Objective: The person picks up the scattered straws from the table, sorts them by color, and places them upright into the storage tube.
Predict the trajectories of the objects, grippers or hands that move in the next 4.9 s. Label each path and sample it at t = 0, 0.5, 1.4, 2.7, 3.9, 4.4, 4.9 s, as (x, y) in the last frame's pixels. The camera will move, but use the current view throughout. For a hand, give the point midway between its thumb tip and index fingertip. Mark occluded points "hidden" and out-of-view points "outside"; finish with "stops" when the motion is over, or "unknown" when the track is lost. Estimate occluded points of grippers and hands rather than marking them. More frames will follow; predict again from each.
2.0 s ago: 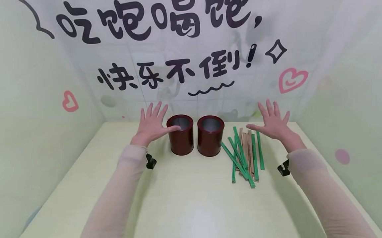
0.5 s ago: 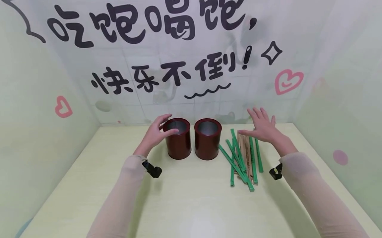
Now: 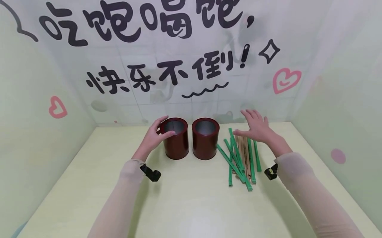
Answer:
green wrapped straw: (257, 153) (257, 153) (257, 153) (256, 149) (257, 143) (257, 128) (256, 119)
right hand: (233, 122) (230, 123) (235, 130) (253, 145) (253, 145) (251, 134) (250, 126)

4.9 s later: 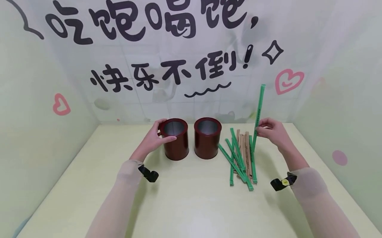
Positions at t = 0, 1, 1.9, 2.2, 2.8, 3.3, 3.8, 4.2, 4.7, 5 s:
green wrapped straw: (258, 119) (220, 103) (198, 94) (190, 99) (187, 125) stops
right hand: (252, 127) (215, 113) (189, 107) (182, 111) (191, 113) (212, 112) (229, 119) (241, 127) (250, 138) (249, 145)

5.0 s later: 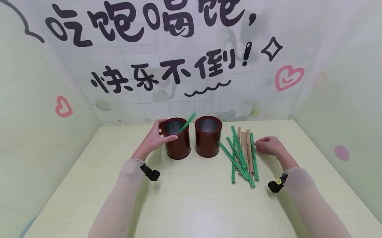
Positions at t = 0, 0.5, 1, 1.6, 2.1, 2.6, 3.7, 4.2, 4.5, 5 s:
green wrapped straw: (254, 157) (254, 157) (254, 157) (254, 156) (255, 157) (257, 150) (236, 121) (220, 115) (214, 111) (204, 110)
right hand: (250, 143) (247, 152) (247, 153) (248, 154) (247, 154) (249, 147) (230, 122) (214, 115) (208, 113) (198, 112)

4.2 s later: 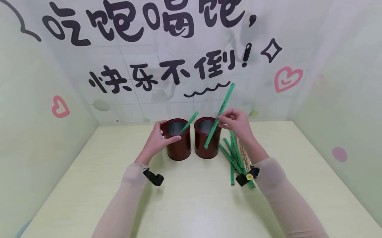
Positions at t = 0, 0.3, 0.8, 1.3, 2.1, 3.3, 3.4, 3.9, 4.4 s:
green wrapped straw: (220, 116) (213, 112) (204, 111) (202, 105) (189, 121) stops
green wrapped straw: (233, 162) (233, 162) (233, 162) (233, 162) (233, 162) (233, 160) (233, 159) (239, 130) (238, 102)
right hand: (214, 116) (208, 114) (198, 113) (196, 109) (213, 113) (223, 154) (223, 153) (233, 127) (230, 106)

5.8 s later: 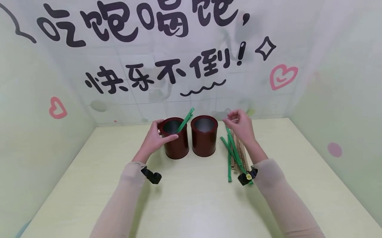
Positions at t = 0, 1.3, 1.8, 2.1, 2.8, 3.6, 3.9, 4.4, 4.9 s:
green wrapped straw: (234, 146) (234, 140) (235, 113) (229, 97) (187, 103) (185, 121) (185, 121) hidden hidden
right hand: (220, 118) (229, 140) (230, 117) (219, 107) (178, 108) (212, 114) (219, 127) (223, 149) (224, 150)

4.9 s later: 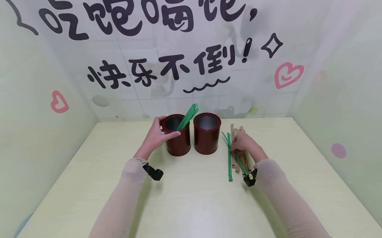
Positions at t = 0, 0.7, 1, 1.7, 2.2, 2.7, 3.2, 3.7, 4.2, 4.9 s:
green wrapped straw: (236, 157) (229, 115) (206, 99) (190, 118) (190, 118) (190, 118) (190, 118) (190, 118) (190, 118) hidden
green wrapped straw: (230, 157) (230, 157) (230, 157) (230, 157) (230, 157) (230, 157) (229, 159) (230, 149) (229, 124) (192, 99)
right hand: (227, 149) (223, 108) (204, 95) (208, 105) (226, 125) (222, 144) (224, 142) (223, 138) (226, 113) (192, 93)

